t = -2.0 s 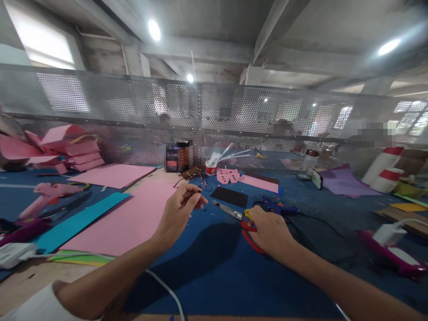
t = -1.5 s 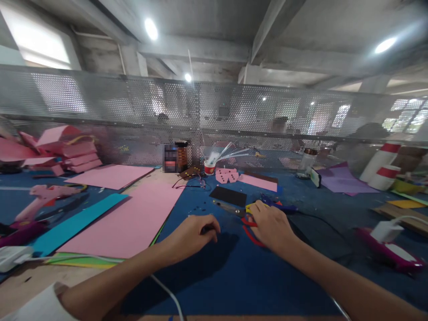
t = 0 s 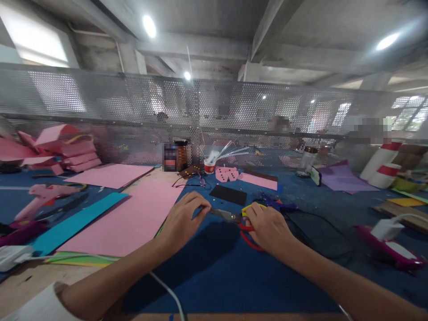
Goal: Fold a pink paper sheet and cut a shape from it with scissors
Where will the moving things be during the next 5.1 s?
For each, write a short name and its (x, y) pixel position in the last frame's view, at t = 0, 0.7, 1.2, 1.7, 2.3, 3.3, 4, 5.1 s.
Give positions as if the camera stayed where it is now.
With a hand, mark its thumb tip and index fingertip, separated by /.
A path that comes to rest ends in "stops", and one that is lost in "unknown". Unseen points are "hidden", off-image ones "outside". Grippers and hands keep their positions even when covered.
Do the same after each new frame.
red and yellow handled scissors: (238, 219) (242, 212) stops
left hand: (207, 207)/(210, 209) (204, 202)/(205, 200) (205, 201)/(206, 204) (206, 203)/(206, 203) (205, 208)/(208, 206) (202, 240)/(208, 238) (202, 235)/(204, 238) (204, 234)/(206, 237)

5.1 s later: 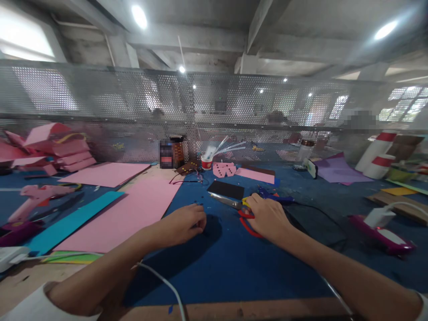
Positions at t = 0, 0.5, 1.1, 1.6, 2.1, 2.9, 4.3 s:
red and yellow handled scissors: (239, 205) (239, 205) (239, 205) (239, 206) (241, 204) (225, 200) (227, 207)
tiny black paper piece: hidden hidden hidden hidden hidden (208, 206) (198, 194)
left hand: (201, 228)/(203, 232) (199, 231)/(201, 234) (203, 231)/(198, 236) (197, 230)/(201, 232) (200, 219)/(204, 217) (207, 210)/(207, 210) (198, 197)/(199, 196)
right hand: (249, 208)/(248, 204) (249, 208)/(248, 205) (248, 208)/(247, 205) (249, 208)/(248, 206) (247, 209)/(247, 206) (212, 203)/(217, 207) (230, 212)/(234, 208)

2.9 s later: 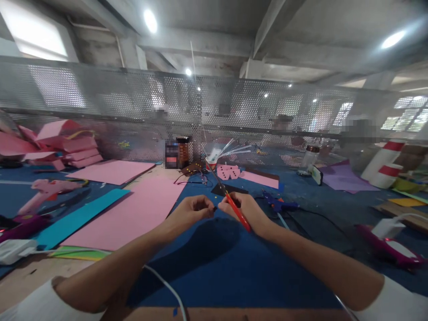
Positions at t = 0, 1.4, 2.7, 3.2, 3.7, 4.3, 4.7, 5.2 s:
red and yellow handled scissors: (232, 203) (233, 210) stops
tiny black paper piece: (215, 208) (206, 196) stops
left hand: (214, 212)/(214, 212) (206, 199)/(206, 198) (207, 200)/(207, 200) stops
right hand: (219, 205)/(224, 209) (236, 215)/(240, 212) (238, 216)/(242, 215) (238, 219)/(243, 218) (237, 220)/(243, 221) (238, 218)/(240, 212) (238, 219)/(241, 215) (237, 219)/(241, 216)

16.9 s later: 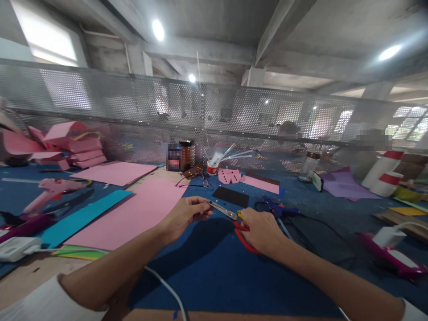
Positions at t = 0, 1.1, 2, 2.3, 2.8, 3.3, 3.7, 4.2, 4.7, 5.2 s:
left hand: (212, 205)/(211, 206) (211, 203)/(209, 204) (208, 202)/(205, 197) (208, 201)/(203, 194) (207, 203)/(203, 194) (207, 203)/(204, 194) (208, 205)/(204, 194) (209, 204)/(204, 195) (210, 203)/(205, 197) (209, 205)/(206, 198)

